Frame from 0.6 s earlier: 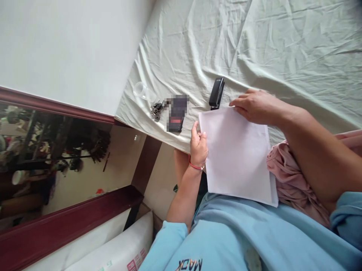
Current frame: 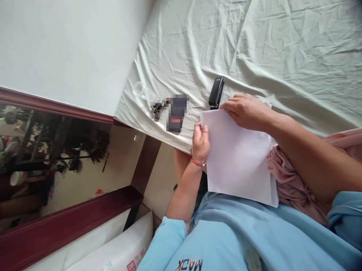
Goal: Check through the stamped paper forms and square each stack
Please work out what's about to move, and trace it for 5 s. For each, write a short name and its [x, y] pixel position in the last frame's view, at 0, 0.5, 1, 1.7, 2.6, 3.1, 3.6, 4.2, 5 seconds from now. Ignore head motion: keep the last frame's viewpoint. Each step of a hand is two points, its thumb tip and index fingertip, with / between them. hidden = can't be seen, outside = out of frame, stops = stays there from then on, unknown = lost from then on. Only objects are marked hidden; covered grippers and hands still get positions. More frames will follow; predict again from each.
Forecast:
stack of stamped white paper forms: [239, 155] [238, 156] [232, 153] [235, 150] [238, 150] [236, 157] [232, 147] [230, 145] [229, 139]
left hand: [205, 123]/[208, 126] [205, 121]/[210, 127] [208, 114]/[203, 124] [207, 106]/[207, 112] [206, 109]/[215, 99] [198, 122]/[194, 116] [203, 138]/[201, 148] [211, 144]/[213, 152] [209, 155]/[208, 164]
right hand: [226, 110]/[219, 114] [225, 109]/[221, 115] [232, 106]/[232, 113] [235, 99]/[237, 106] [241, 102]/[240, 105] [236, 111]/[234, 114] [232, 103]/[231, 105] [234, 101]/[234, 103] [236, 98]/[236, 98]

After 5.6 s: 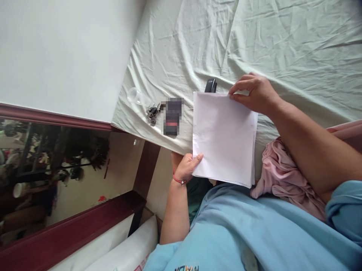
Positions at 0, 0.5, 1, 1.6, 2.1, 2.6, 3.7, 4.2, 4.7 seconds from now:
left hand: [206, 153]/[207, 162] [205, 153]/[207, 159] [204, 152]/[207, 158] [203, 151]/[205, 156] [204, 159]/[202, 152] stops
right hand: [232, 96]/[227, 98] [232, 96]/[234, 98] [234, 97]/[239, 97] [243, 139]/[243, 137] [274, 215]/[251, 198] [233, 146]/[231, 140] [230, 92]/[231, 88] [230, 90]/[231, 92] [231, 95]/[235, 97]

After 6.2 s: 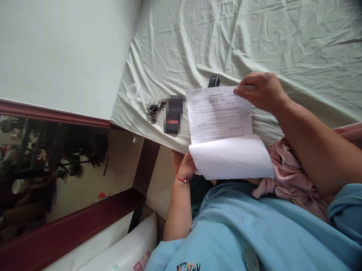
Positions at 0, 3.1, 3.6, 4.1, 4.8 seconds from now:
right hand: [235, 91]/[238, 94] [237, 118]/[227, 111] [256, 157]/[237, 149] [249, 159]/[233, 152] [240, 82]/[238, 79]

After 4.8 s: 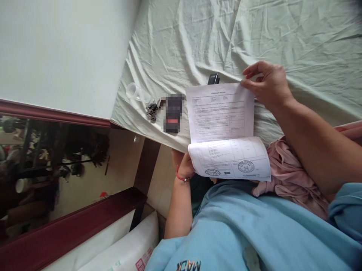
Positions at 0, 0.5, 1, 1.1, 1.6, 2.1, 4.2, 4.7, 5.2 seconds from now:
right hand: [239, 79]/[238, 77] [235, 86]/[240, 85] [232, 90]/[230, 87] [232, 90]/[232, 89] [236, 88]/[237, 90] [239, 88]/[240, 90] [246, 127]/[231, 127] [255, 145]/[234, 144] [258, 150]/[240, 151]

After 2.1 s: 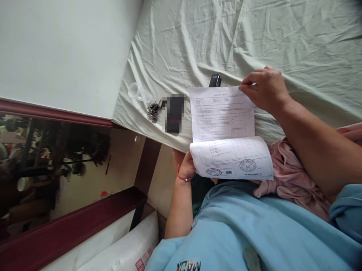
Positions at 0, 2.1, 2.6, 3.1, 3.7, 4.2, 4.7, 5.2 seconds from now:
right hand: [241, 88]/[241, 90] [248, 127]/[233, 127] [257, 145]/[236, 145] [261, 151]/[242, 152] [249, 76]/[247, 74] [246, 81]/[244, 84] [240, 87]/[241, 86] [241, 86]/[239, 84]

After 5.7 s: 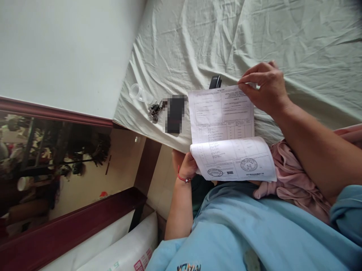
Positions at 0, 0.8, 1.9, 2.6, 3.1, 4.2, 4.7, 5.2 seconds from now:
stack of stamped white paper forms: [225, 135] [225, 135] [228, 136] [236, 153] [236, 153] [234, 157] stops
left hand: [206, 156]/[205, 151] [207, 157]/[206, 150] [208, 157]/[208, 155] [217, 169]/[221, 173] [216, 168]/[215, 174] [205, 129]/[209, 128] [199, 131]/[206, 133] [199, 131]/[202, 137]
right hand: [239, 84]/[236, 88] [238, 84]/[238, 89] [245, 77]/[242, 81] [233, 91]/[228, 93] [230, 106]/[226, 111] [217, 113]/[207, 113] [217, 113]/[212, 117] [219, 116]/[208, 116]

